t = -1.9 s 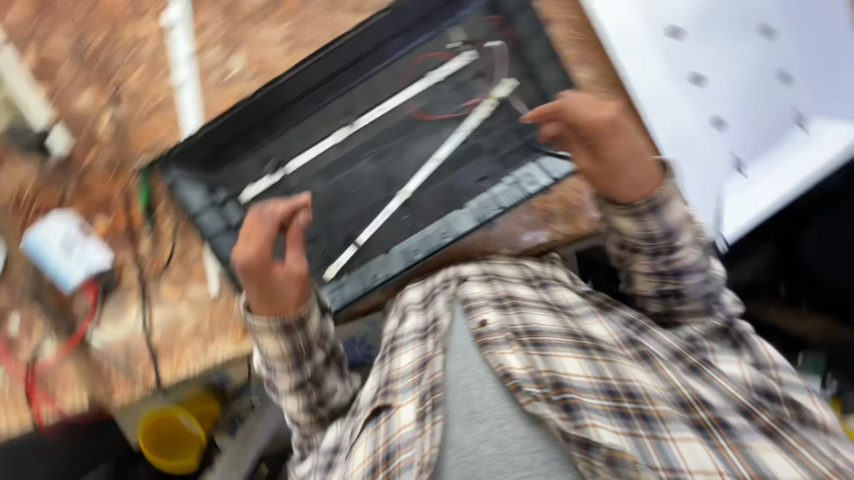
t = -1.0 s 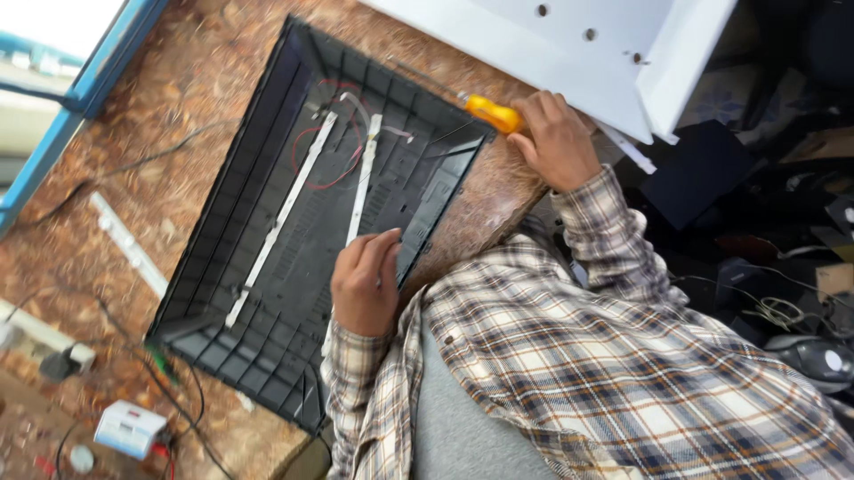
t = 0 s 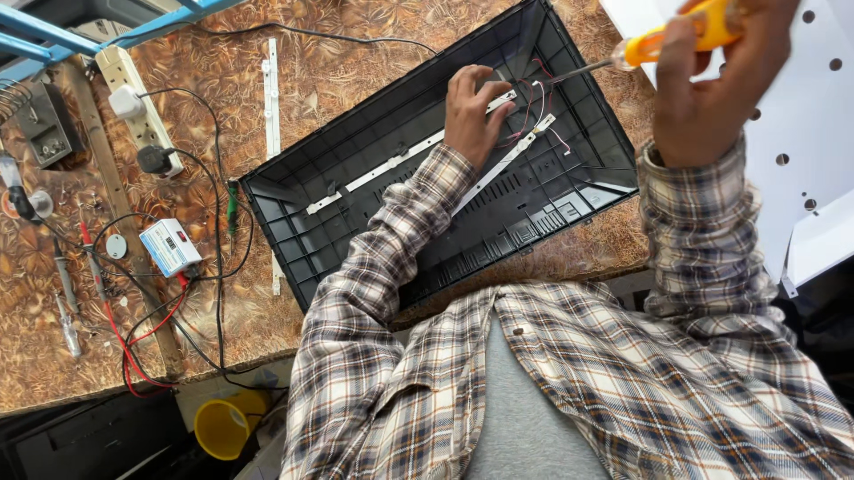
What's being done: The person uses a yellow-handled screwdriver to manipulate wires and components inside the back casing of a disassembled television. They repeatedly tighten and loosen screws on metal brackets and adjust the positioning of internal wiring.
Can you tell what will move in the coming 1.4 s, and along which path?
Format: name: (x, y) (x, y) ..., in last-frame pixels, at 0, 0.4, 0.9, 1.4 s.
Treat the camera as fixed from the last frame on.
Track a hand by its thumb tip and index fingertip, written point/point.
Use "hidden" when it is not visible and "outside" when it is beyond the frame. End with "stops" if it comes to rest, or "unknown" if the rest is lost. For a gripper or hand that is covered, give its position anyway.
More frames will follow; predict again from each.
yellow-handled screwdriver: (630, 53) (575, 41) (537, 56) (530, 62)
right hand: (692, 13)/outside (602, 8)/outside (544, 23)/(550, 8) (519, 41)/(541, 28)

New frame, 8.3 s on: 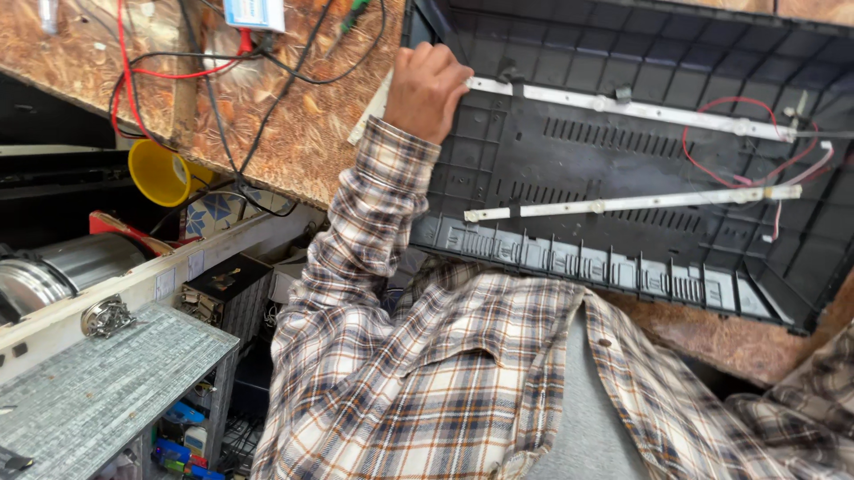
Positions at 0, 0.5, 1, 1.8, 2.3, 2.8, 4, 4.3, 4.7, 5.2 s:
yellow-handled screwdriver: hidden hidden outside (783, 210) (792, 288) (799, 292) (775, 305) stops
white LED backlight strip: (634, 203) (634, 203) (631, 195) (629, 189) (633, 206) (627, 211) (600, 199) (598, 199) stops
left hand: (464, 86)/(468, 79) (476, 93)/(480, 68) (497, 217)/(499, 206) (492, 215)/(497, 209) (489, 213)/(491, 208) (485, 218)/(485, 207) (445, 180)/(454, 175) (438, 178)/(454, 175) (440, 178)/(443, 171) (445, 186)/(445, 181)

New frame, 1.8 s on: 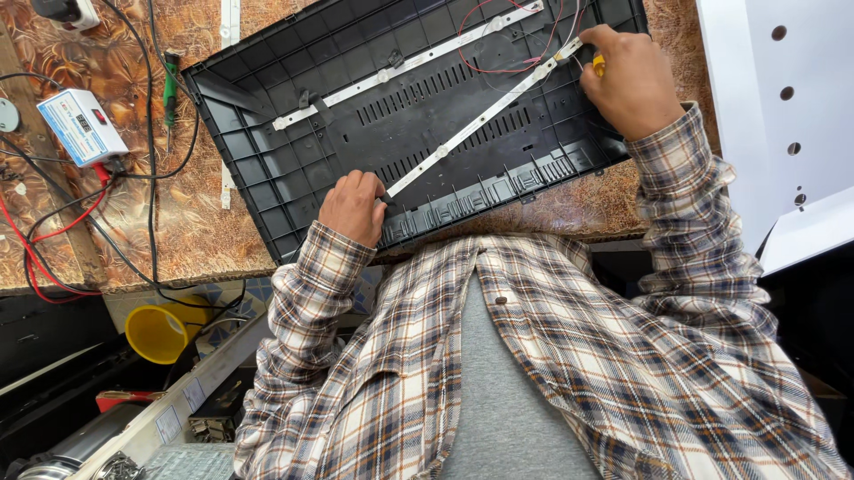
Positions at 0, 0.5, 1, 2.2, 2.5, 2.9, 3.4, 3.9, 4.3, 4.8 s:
yellow-handled screwdriver: (599, 64) (636, 120) (644, 120) (642, 144) (642, 144) (642, 146) (642, 146) (634, 151) (631, 155) (618, 142)
white LED backlight strip: (480, 121) (486, 132) (483, 139) (456, 143) (456, 145) (455, 149) (455, 150) (444, 157) stops
left hand: (381, 205)/(378, 197) (376, 204)/(372, 198) (375, 209)/(364, 200) (319, 196)/(318, 186) (311, 196)/(319, 187) (318, 197)/(313, 189) (316, 199)/(309, 194) (307, 203)/(301, 196) (302, 195)/(296, 192) (306, 192)/(304, 184)
right hand: (588, 66)/(585, 36) (595, 56)/(605, 68) (601, 61)/(607, 77) (584, 95)/(596, 107) (583, 99)/(595, 111) (581, 103)/(593, 116) (583, 103)/(596, 115) (572, 113)/(586, 125) (569, 114)/(581, 127) (576, 118)/(587, 124)

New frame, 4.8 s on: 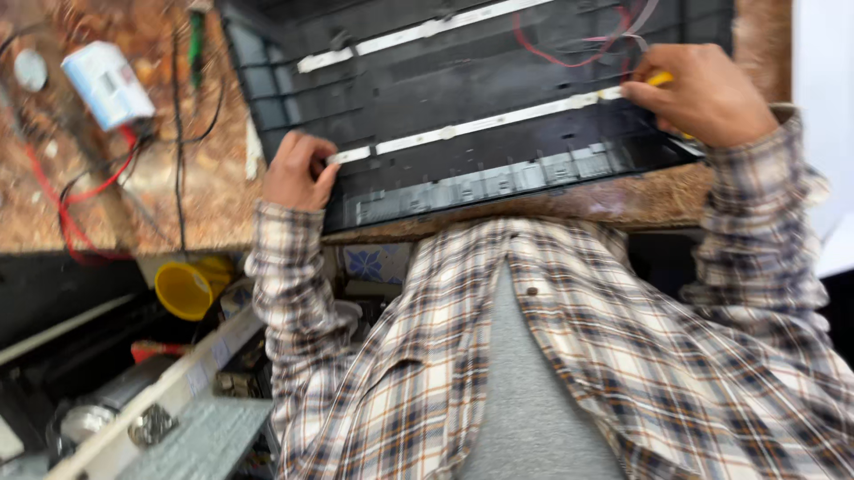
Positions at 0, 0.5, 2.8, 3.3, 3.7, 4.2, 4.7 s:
yellow-handled screwdriver: (674, 117) (655, 79) hidden hidden hidden (659, 191) (666, 180)
left hand: (332, 164)/(331, 156) (332, 166)/(329, 160) (159, 128)/(167, 119) unknown
right hand: (627, 89)/(639, 97) (628, 80)/(626, 78) unknown

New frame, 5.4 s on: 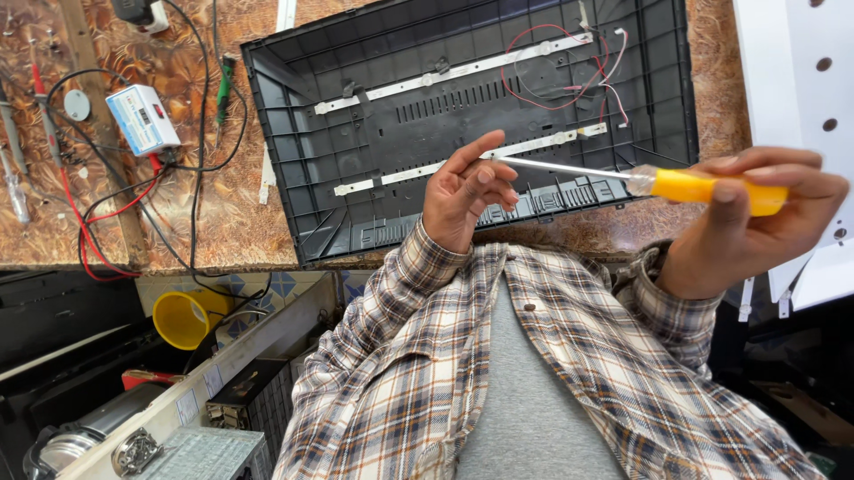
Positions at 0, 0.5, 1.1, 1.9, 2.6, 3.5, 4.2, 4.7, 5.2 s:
yellow-handled screwdriver: (650, 181) (721, 134) (725, 112) (720, 106) (695, 112) (688, 114) (678, 115) (654, 124) (634, 133)
white LED backlight strip: (488, 155) (436, 168) (465, 165) stops
left hand: (487, 172)/(499, 137) (503, 159)/(511, 143) (540, 146)/(547, 141) (548, 143)/(545, 149) (534, 145)/(548, 150) (528, 149)/(549, 147) (532, 149)/(553, 146) (538, 144)/(554, 145) (540, 145)/(554, 146)
right hand: (734, 182)/(761, 175) (779, 82)/(823, 105) (780, 64)/(814, 77) (774, 59)/(809, 77) (734, 71)/(770, 79) (730, 73)/(764, 84) (675, 96)/(716, 102) (655, 122)/(680, 117) (672, 138)/(638, 120)

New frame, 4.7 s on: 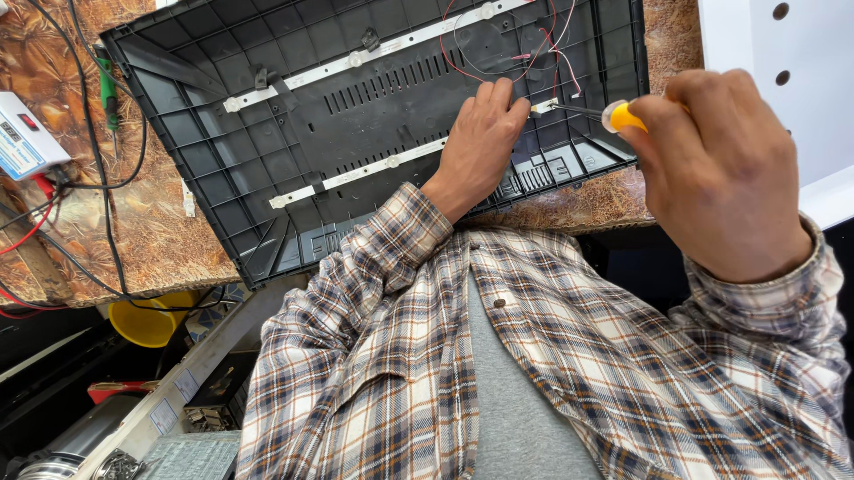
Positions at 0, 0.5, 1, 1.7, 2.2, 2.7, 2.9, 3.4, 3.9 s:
yellow-handled screwdriver: (619, 117) (597, 130) (622, 117) (623, 113) (630, 105) (627, 96) (627, 92) (638, 107) (616, 105)
left hand: (494, 123)/(512, 124) (496, 124)/(511, 125) (489, 126)/(513, 125) (488, 127)/(511, 123) (484, 130)/(511, 124) (489, 125)/(511, 123) (487, 127)/(511, 124) (485, 128)/(510, 123) (477, 131)/(511, 120)
right hand: (620, 116)/(647, 109) (638, 135)/(601, 115) (659, 126)/(637, 79) (635, 101)/(681, 102) (646, 76)/(707, 83) (661, 90)/(683, 66) (656, 76)/(686, 70) (659, 82)/(725, 75) (654, 116)/(640, 73)

